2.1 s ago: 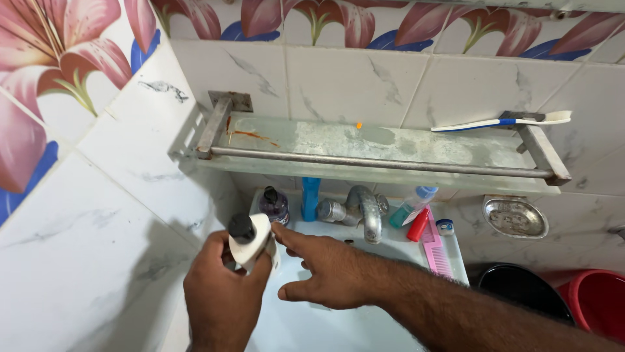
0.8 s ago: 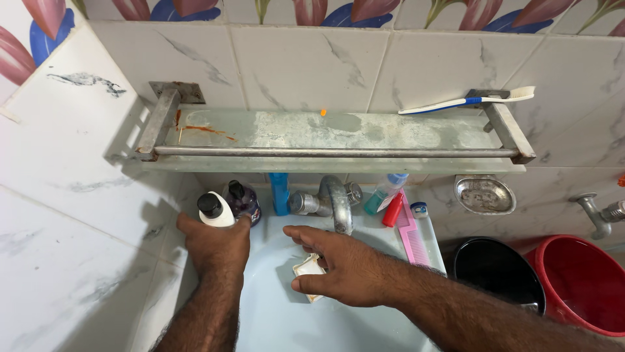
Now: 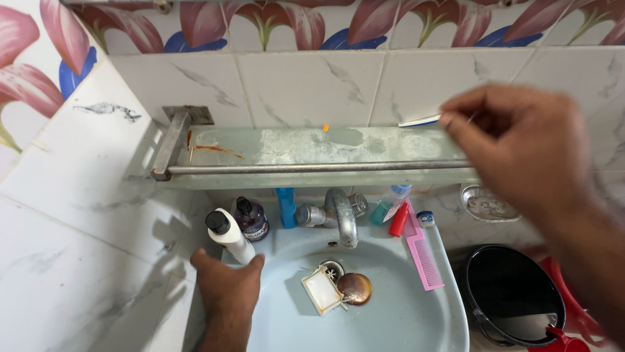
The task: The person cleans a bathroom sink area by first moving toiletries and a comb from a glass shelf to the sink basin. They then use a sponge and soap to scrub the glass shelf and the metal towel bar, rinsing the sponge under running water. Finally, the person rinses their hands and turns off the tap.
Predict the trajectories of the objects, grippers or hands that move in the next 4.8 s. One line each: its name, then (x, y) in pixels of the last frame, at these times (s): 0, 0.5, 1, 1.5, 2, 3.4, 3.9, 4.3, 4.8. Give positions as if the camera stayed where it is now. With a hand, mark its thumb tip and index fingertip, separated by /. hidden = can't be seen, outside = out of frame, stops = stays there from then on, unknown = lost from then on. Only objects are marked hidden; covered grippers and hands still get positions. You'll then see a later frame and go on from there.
white and blue toothbrush: (430, 120) (461, 116) (468, 115) (490, 169) (406, 283) (418, 228) (406, 231) stops
left hand: (260, 257)/(198, 253) (276, 275)/(223, 274) (286, 281)/(241, 279) (332, 280)/(326, 277) (401, 312)/(387, 320) (343, 267)/(338, 273) (345, 265)/(345, 271) (330, 233)/(339, 241) (333, 224)/(348, 239)
right hand: (447, 122)/(447, 110) (449, 138)/(447, 120) (449, 125)/(455, 109) (456, 165)/(457, 160) (385, 274)/(393, 267) (415, 239)/(424, 232) (421, 215)/(426, 216) (365, 214)/(369, 204) (344, 206)/(355, 195)

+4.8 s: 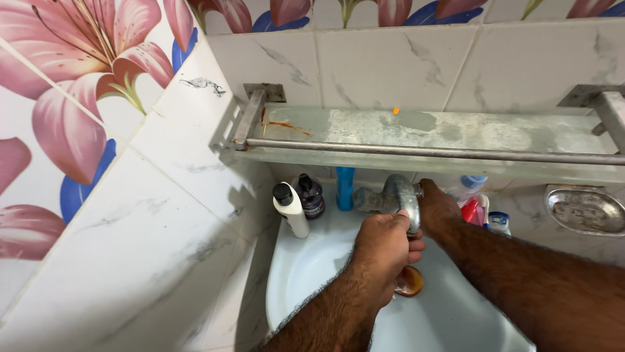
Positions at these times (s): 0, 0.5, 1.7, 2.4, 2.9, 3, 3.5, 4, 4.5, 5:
chrome tap knob: (419, 192) (417, 195) (422, 198) (425, 196) (425, 205) (424, 205) (419, 198) (422, 197) stops
left hand: (402, 214)/(416, 231) (393, 214)/(412, 226) (385, 231)/(398, 232) (364, 219)/(384, 223) (348, 231)/(371, 243) (342, 233)/(364, 243) (328, 263)/(337, 265) (345, 250)/(355, 256) (344, 256)/(353, 260) (356, 282)/(348, 272)
right hand: (408, 198)/(420, 188) (403, 206)/(415, 182) (421, 232)/(416, 190) (414, 220)/(396, 220) (434, 195)/(416, 196) (425, 188)/(409, 194) (418, 186)/(404, 188) (422, 196)/(420, 207) (420, 213)/(404, 219) (405, 264)/(397, 266)

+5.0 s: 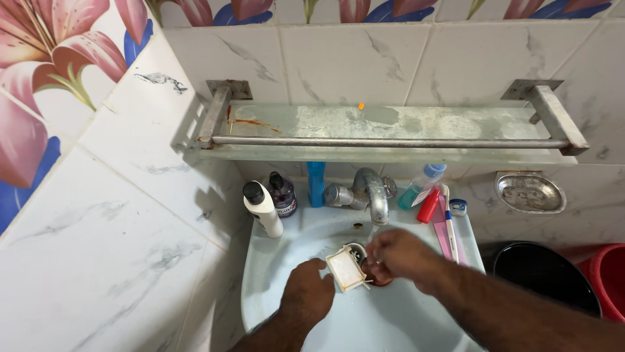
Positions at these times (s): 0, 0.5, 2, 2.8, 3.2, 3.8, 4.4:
white plastic soap tray: (346, 269) (338, 233) (345, 224) (346, 276) (367, 282) (405, 282) (409, 281)
round amber soap: (379, 275) (377, 254) (397, 260) (416, 303) (448, 243) (458, 207) (453, 208)
left hand: (329, 276)/(321, 267) (338, 297)/(331, 276) (334, 296)/(335, 280) (321, 318)/(322, 311) (355, 311)/(346, 313) (386, 299)/(376, 305) (386, 295)/(380, 302)
right hand: (376, 254)/(369, 258) (367, 299)/(360, 278) (399, 293)/(376, 269) (420, 300)/(421, 292) (465, 243)/(465, 248) (471, 206)/(474, 204) (489, 210)/(484, 224)

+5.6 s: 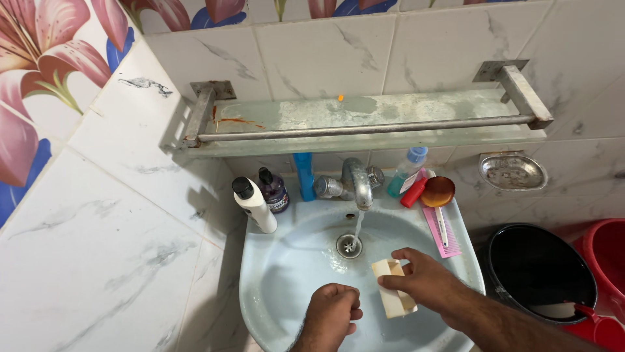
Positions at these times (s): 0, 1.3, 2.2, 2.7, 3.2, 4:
white plastic soap tray: (394, 287) (472, 204) (508, 176) stops
small red bottle: (413, 193) (413, 193) (414, 194) (416, 190) (485, 179) (497, 185)
left hand: (353, 295)/(357, 300) (352, 291)/(355, 295) (341, 286)/(344, 289) (324, 298)/(326, 300) (331, 300)/(332, 303) (343, 299)/(345, 303)
right hand: (379, 280)/(396, 260) (480, 186)/(483, 198) (414, 210)/(432, 174) (410, 209)/(427, 175) (498, 174)/(479, 179) (532, 184)/(468, 182)

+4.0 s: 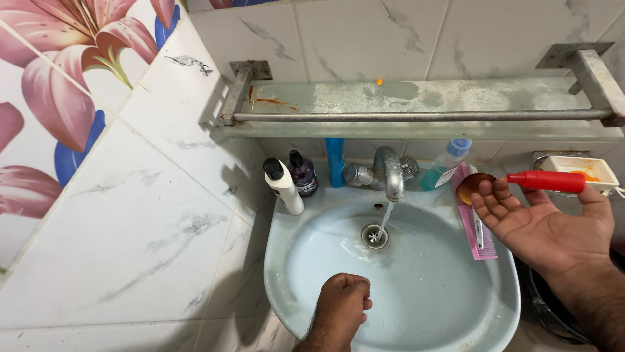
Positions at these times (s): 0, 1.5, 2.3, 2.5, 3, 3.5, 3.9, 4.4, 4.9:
small red bottle: (549, 181) (499, 170) (583, 154) (578, 168) stops
left hand: (366, 286)/(367, 289) (359, 276)/(361, 278) (357, 271)/(358, 272) (359, 273)/(360, 275) (354, 278)/(356, 283) (355, 276)/(358, 282) (357, 268)/(360, 270) (347, 213)/(358, 225) (375, 187)/(398, 196)
right hand: (590, 183)/(513, 178) (525, 167)/(496, 174) (561, 174)/(590, 182) (557, 172)/(595, 160) (565, 183)/(586, 188) (465, 230)/(473, 223) (408, 209)/(395, 213) (402, 203)/(393, 205) (415, 196)/(396, 197)

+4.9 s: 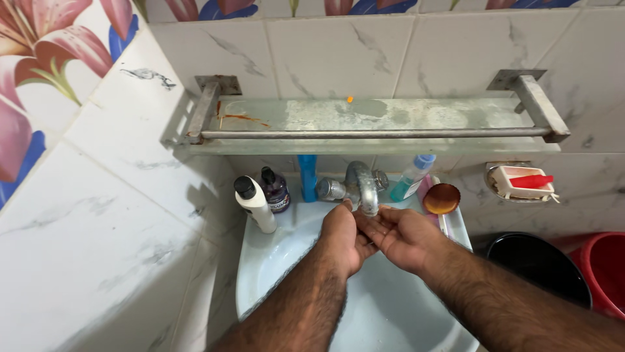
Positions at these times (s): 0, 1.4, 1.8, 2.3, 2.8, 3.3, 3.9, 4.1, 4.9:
left hand: (346, 202)/(369, 209) (317, 202)/(345, 204) (320, 193)/(342, 199) (326, 202)/(346, 209) (338, 210)/(360, 216) (341, 206)/(366, 206) (329, 211)/(349, 214) (316, 211)/(339, 216) (310, 209)/(335, 213)
right hand: (385, 210)/(368, 211) (368, 208)/(357, 203) (368, 206)/(356, 200) (370, 214)/(356, 208) (418, 216)/(417, 219) (526, 70)/(490, 94) (420, 203)/(411, 207) (382, 208)/(362, 207) (362, 213)/(355, 209)

